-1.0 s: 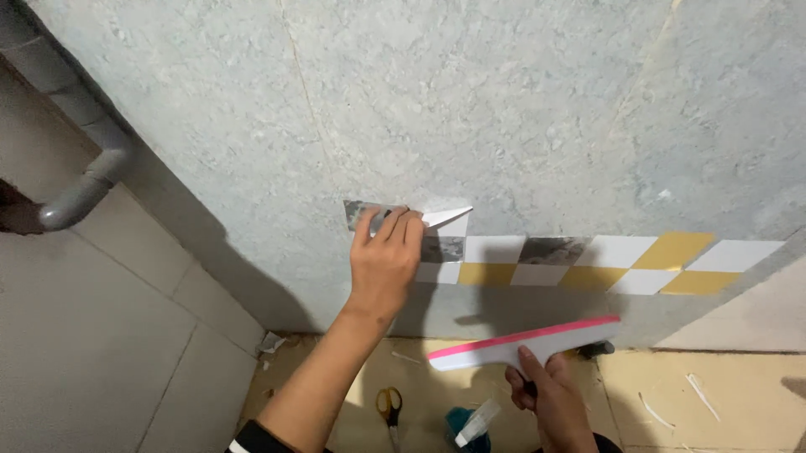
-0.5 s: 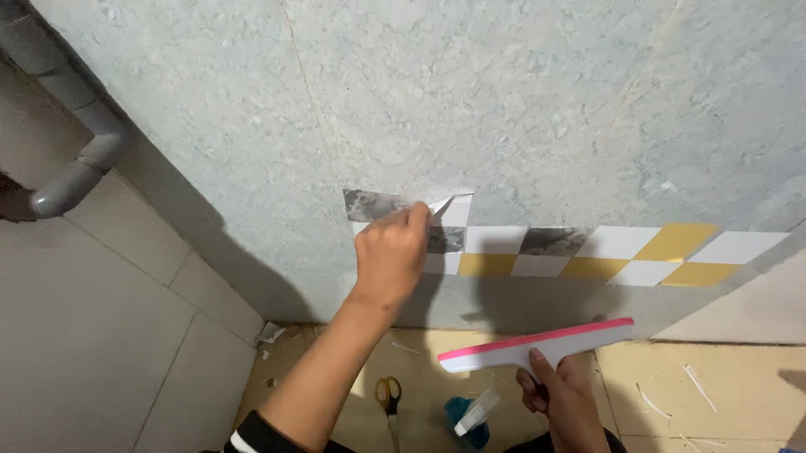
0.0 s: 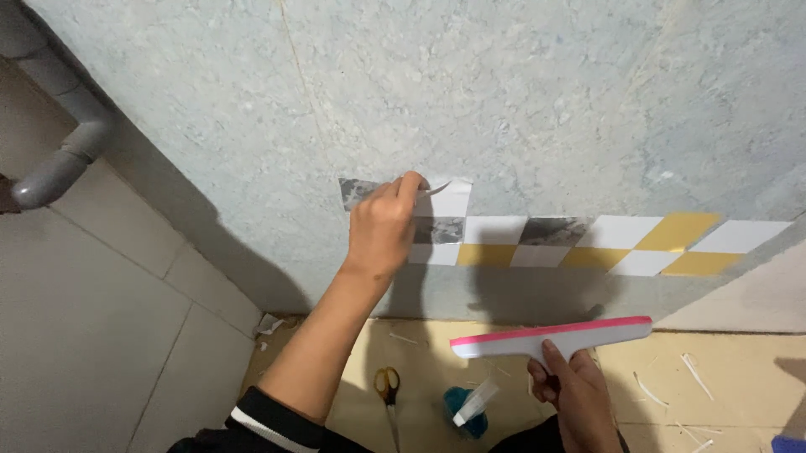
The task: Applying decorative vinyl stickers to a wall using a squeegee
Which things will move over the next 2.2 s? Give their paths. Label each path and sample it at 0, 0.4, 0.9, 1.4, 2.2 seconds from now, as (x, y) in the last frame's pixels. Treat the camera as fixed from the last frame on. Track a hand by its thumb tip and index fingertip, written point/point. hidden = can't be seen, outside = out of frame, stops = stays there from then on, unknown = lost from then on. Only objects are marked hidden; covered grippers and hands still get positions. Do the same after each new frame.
white squeegee with pink blade: (552, 340) (551, 339) (484, 280) (420, 219) (418, 207)
left hand: (400, 203)/(415, 186) (398, 193)/(410, 173) (412, 183)/(413, 180) (420, 189)/(409, 197) (446, 185)/(443, 178)
right hand: (551, 346)/(548, 358) (551, 344)/(547, 354) (486, 287)/(482, 297) (414, 222)/(411, 230) (413, 214)/(402, 223)

